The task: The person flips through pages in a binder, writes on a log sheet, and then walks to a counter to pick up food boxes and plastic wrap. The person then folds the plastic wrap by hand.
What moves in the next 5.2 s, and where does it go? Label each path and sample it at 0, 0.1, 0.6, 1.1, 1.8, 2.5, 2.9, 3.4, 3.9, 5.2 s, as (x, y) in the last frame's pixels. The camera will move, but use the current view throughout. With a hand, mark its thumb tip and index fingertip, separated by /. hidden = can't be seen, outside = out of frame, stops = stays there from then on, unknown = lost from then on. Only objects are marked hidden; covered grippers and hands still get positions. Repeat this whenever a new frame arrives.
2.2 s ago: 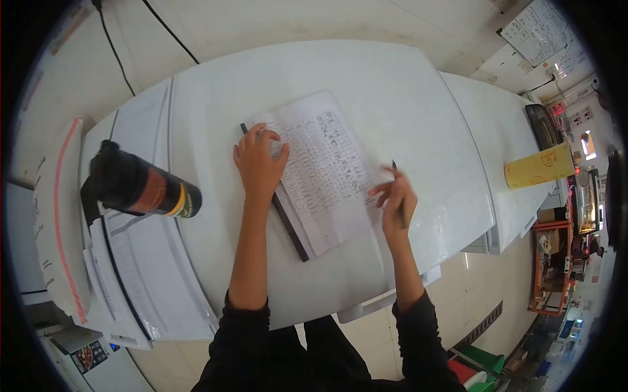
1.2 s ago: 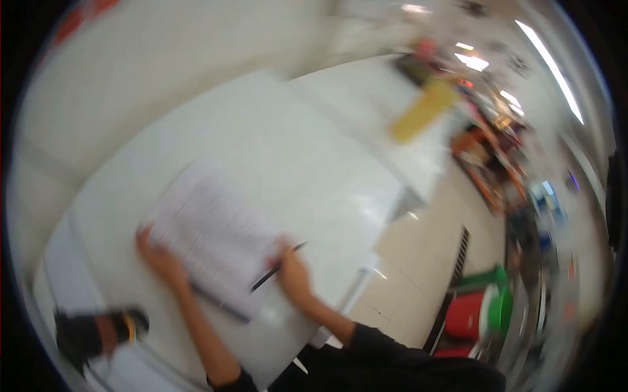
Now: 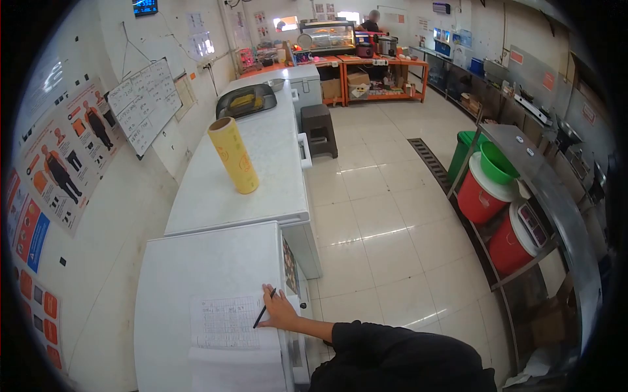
black pen: (264, 309) (263, 310) (275, 388) (271, 332) (266, 320) (266, 315) (272, 360) (272, 317) (271, 348) (272, 366)
binder of white log sheets: (234, 345) (235, 347) (234, 350) (237, 347) (232, 350) (234, 354) (233, 353) (235, 355) (235, 356) (236, 362)
left hand: (238, 391)/outside (239, 391)/outside outside/(220, 390) (235, 390)/outside (248, 355)/(229, 345) (258, 370)/(238, 361) (240, 385)/(226, 373) outside outside outside
right hand: (259, 324)/(267, 290) (259, 324)/(266, 290) (269, 390)/(269, 381) (266, 341)/(266, 324) (263, 335)/(266, 297) (266, 333)/(263, 299) (269, 360)/(259, 354) (264, 330)/(268, 297) (266, 352)/(265, 344) (263, 373)/(263, 364)

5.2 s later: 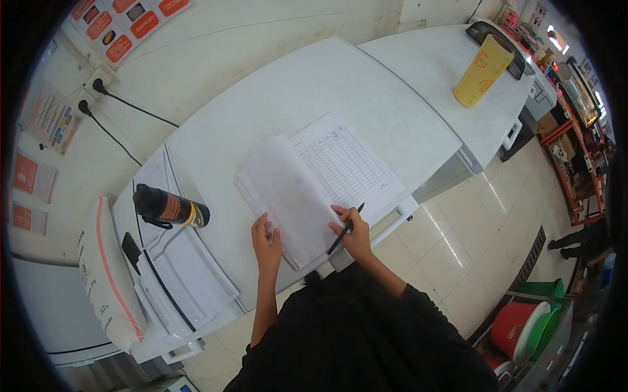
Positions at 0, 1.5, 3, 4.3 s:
black pen: (345, 229) (382, 212) (346, 201) (326, 126)
binder of white log sheets: (314, 190) (325, 183) (313, 190) (284, 173)
left hand: (279, 231)/(267, 214) (309, 192)/(316, 200) (306, 174)/(294, 158) (272, 150)/(261, 137)
right hand: (330, 226)/(342, 220) (368, 190)/(369, 194) (331, 198)/(337, 180) (303, 120)/(301, 129)

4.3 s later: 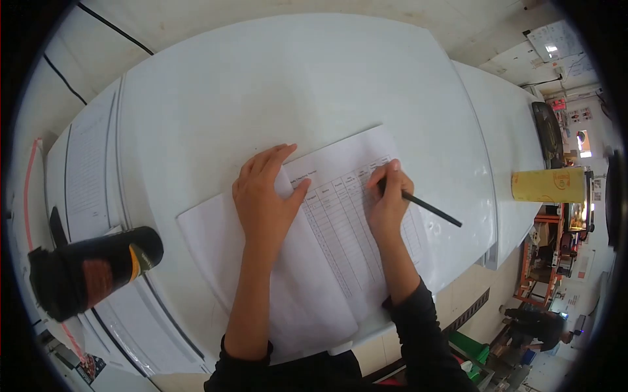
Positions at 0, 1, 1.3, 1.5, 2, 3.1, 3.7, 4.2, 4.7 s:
black pen: (420, 203) (375, 226) (374, 224) (372, 224) (373, 224) (375, 223) (379, 219) (375, 222) (389, 212)
left hand: (302, 183)/(291, 150) (309, 185)/(290, 154) (307, 184)/(290, 154) (308, 184)/(290, 154) (309, 184)/(293, 154) (305, 185)/(288, 156) (308, 183)/(289, 155) (307, 185)/(289, 155) (316, 193)/(314, 174)
right hand: (384, 163)/(372, 173) (326, 203)/(338, 217) (329, 203)/(337, 218) (326, 204)/(336, 219) (329, 204)/(340, 218) (329, 205)/(340, 220) (335, 202)/(344, 216) (330, 203)/(339, 217) (359, 180)/(367, 199)

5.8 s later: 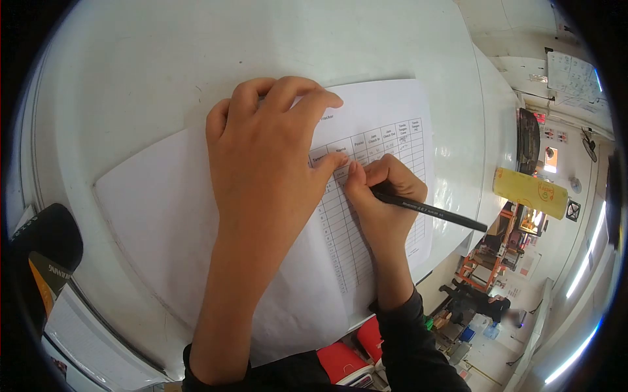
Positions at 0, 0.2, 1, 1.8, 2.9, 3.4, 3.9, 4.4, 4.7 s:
black pen: (414, 205) (414, 206) (411, 206) (418, 206) (409, 216) (409, 217) (413, 214) stops

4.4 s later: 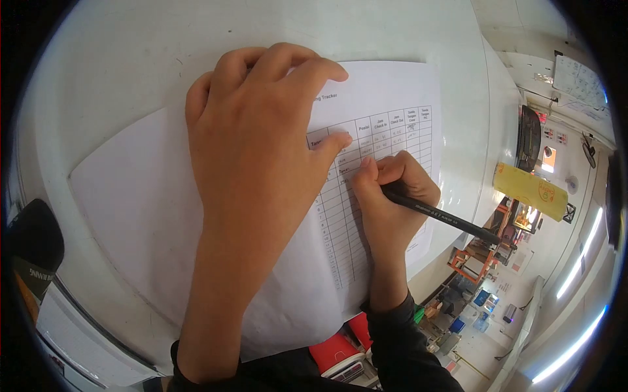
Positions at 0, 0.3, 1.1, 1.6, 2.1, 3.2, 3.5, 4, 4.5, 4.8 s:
black pen: (424, 208) (424, 208) (427, 206) (432, 206) (449, 187) (439, 186) (440, 187) stops
left hand: (321, 133)/(330, 82) (321, 132)/(330, 81) (322, 131)/(330, 81) (323, 130)/(332, 80) (327, 128)/(343, 92) (336, 126)/(352, 124) unknown
right hand: (359, 161)/(374, 186) (363, 161)/(375, 187) (365, 157)/(377, 183) (369, 157)/(379, 184) (422, 142)/(427, 173) (376, 139)/(385, 168) (375, 141)/(386, 167) (377, 141)/(389, 168) (388, 141)/(395, 168) (383, 139)/(392, 167)

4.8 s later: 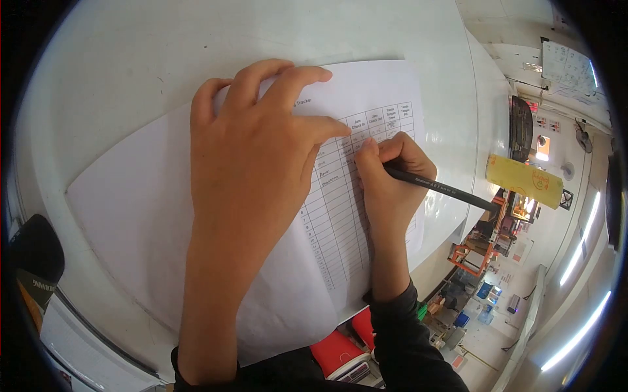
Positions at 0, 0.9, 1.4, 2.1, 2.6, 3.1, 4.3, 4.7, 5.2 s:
black pen: (428, 183) (420, 192) (422, 195) (425, 194) (427, 192) (428, 193) (433, 177) stops
left hand: (313, 130)/(330, 127) (309, 127)/(327, 127) (307, 126)/(327, 126) (306, 128)/(326, 125) (308, 126)/(326, 125) (307, 128)/(330, 125) (297, 129)/(339, 129) (302, 128)/(343, 129) (318, 143)/(339, 150)
right hand: (364, 140)/(374, 168) (357, 153)/(370, 178) (358, 153)/(371, 179) (364, 151)/(373, 177) (371, 150)/(378, 176) (369, 150)/(377, 175) (372, 138)/(383, 165) stops

